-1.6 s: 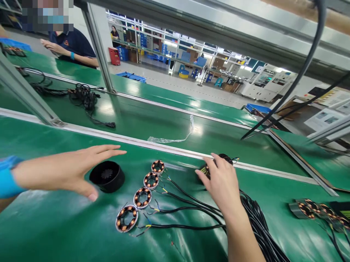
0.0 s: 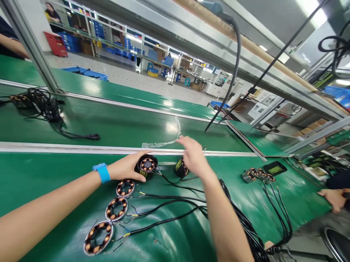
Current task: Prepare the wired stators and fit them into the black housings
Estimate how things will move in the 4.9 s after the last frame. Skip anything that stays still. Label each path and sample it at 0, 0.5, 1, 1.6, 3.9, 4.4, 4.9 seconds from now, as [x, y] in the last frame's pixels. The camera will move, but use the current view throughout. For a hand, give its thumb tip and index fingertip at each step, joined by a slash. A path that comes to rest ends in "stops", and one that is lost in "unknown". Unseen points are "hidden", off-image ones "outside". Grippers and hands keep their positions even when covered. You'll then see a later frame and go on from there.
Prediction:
black housing with green stripes: [182, 168] [228, 163] stops
black housing with green stripes: [146, 167] [169, 171] [171, 168] [177, 167] [216, 158] stops
black housing with green stripes: [191, 152] [190, 152] [240, 161] stops
wired copper-coil stator: [185, 166] [189, 158] [189, 158] [189, 158] [189, 158] [189, 158] hidden
wired copper-coil stator: [147, 164] [168, 170] [170, 166] [177, 166] [219, 155] stops
left hand: [146, 176]/[153, 151] [162, 182]/[175, 161] [165, 176]/[178, 155] [172, 177]/[181, 156] unknown
right hand: [182, 154]/[172, 142] [198, 155]/[203, 145] [234, 205]/[236, 195] [239, 199]/[242, 189] unknown

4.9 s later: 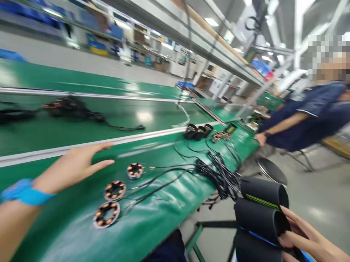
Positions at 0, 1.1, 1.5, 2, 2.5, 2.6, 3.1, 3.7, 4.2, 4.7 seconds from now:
black housing with green stripes: [264, 194] [21, 176] [21, 176] [21, 176] [21, 176] [21, 176] [113, 149] [137, 157] [137, 160] [149, 156]
black housing with green stripes: [261, 221] [9, 216] stops
black housing with green stripes: [262, 249] hidden hidden [10, 257] stops
wired copper-coil stator: [135, 171] [135, 171] [135, 171] [135, 171] [135, 171] [135, 171] [150, 144] [139, 152] [141, 156] [151, 152]
pair of stators with bundled cords: [54, 108] [54, 108] [84, 106] outside outside stops
left hand: [113, 157]/[110, 146] [67, 117]/[61, 100] [91, 116]/[88, 106] outside outside outside [118, 160]/[120, 145] [140, 169]/[138, 154] [139, 168]/[140, 148] outside
right hand: [280, 246]/[281, 245] [109, 122]/[114, 112] [116, 121]/[119, 114] [142, 129]/[136, 125] [138, 153]/[136, 158] [137, 168]/[135, 173] [147, 152]/[142, 150] [139, 157]/[137, 145] [142, 162]/[143, 148] [151, 158]/[153, 148]

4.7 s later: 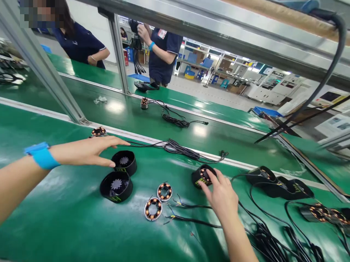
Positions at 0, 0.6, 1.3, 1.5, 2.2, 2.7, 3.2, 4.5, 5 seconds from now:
black housing with green stripes: [203, 177] [219, 175] [219, 175] [219, 175] [219, 175] [219, 175] [219, 175] [219, 175] hidden
black housing with green stripes: [124, 163] [161, 164] [186, 176] [187, 178] [200, 176] [200, 176] [200, 176] [200, 176] hidden
black housing with green stripes: [116, 187] [116, 187] [116, 187] [116, 187] [116, 187] [160, 189] [172, 193] [217, 171] [224, 172]
wired copper-coil stator: [206, 174] [222, 172] [222, 172] [222, 172] [222, 172] [222, 172] [222, 172] [222, 172] hidden
wired copper-coil stator: [165, 192] [174, 183] [189, 174] [190, 178] [203, 174] [203, 174] [203, 174] [203, 174] hidden
wired copper-coil stator: [153, 209] [153, 209] [153, 209] [153, 209] [153, 209] [172, 189] [177, 190] [222, 170] [228, 171]
pair of stators with bundled cords: [144, 103] [144, 103] [144, 103] [144, 103] [144, 103] [144, 103] [144, 103] [183, 113] [149, 114]
left hand: [117, 162]/[128, 145] [158, 171]/[171, 156] [182, 191]/[196, 158] [183, 193]/[197, 157] [100, 201]/[114, 152] [162, 207]/[171, 182] [173, 213]/[181, 184] [183, 119]/[180, 116] [145, 124]/[142, 121]
right hand: [203, 179]/[208, 170] [169, 193]/[171, 183] [185, 180]/[188, 178] [190, 185]/[190, 181] [159, 220]/[171, 187] [165, 201]/[175, 178] [168, 202]/[179, 178] [215, 176]/[228, 165] unknown

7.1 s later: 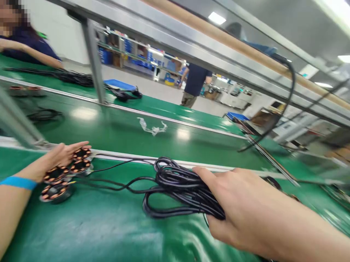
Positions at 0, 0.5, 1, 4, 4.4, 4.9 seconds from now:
pair of stators with bundled cords: [56, 185] [126, 183] hidden [120, 209] [138, 218] [138, 218]
pair of stators with bundled cords: [81, 160] [142, 173] hidden [144, 180] [149, 184] [149, 184]
right hand: [204, 209]/[197, 181] outside outside/[305, 257] unknown

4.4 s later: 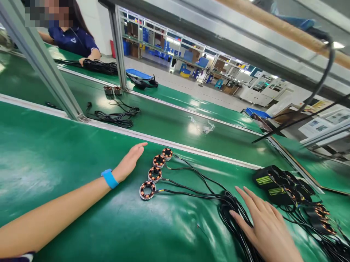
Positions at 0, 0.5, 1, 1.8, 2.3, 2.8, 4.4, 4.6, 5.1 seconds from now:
pair of stators with bundled cords: [113, 92] [113, 92] [113, 92] [123, 91] hidden hidden [181, 138] [177, 144] [176, 147]
left hand: [142, 148]/[146, 143] [131, 158]/[131, 148] [129, 156]/[130, 147] [105, 112]/[116, 119] unknown
right hand: [232, 210]/[235, 186] [146, 130]/[142, 121] [128, 127]/[129, 120] [143, 123]/[138, 120] [156, 112]/[155, 99] [152, 112]/[153, 112] [303, 240]/[297, 217] [248, 225]/[253, 210] [248, 241]/[250, 216]

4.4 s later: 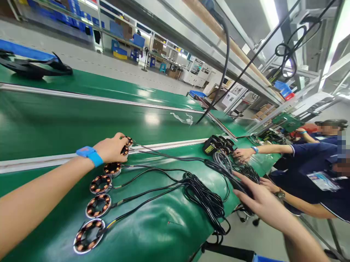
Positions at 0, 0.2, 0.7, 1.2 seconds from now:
pair of stators with bundled cords: [94, 221] [94, 221] [94, 226] [109, 238]
pair of stators with bundled cords: [106, 177] [106, 177] [99, 186] [123, 200]
pair of stators with bundled cords: [126, 146] [126, 152] [125, 157] [145, 168]
left hand: [127, 157]/[128, 143] [124, 165]/[128, 149] [129, 148]/[125, 155] [150, 162]/[144, 167]
right hand: [235, 188]/[230, 171] [207, 193]/[208, 177] [209, 203]/[207, 183] [229, 207]/[231, 185]

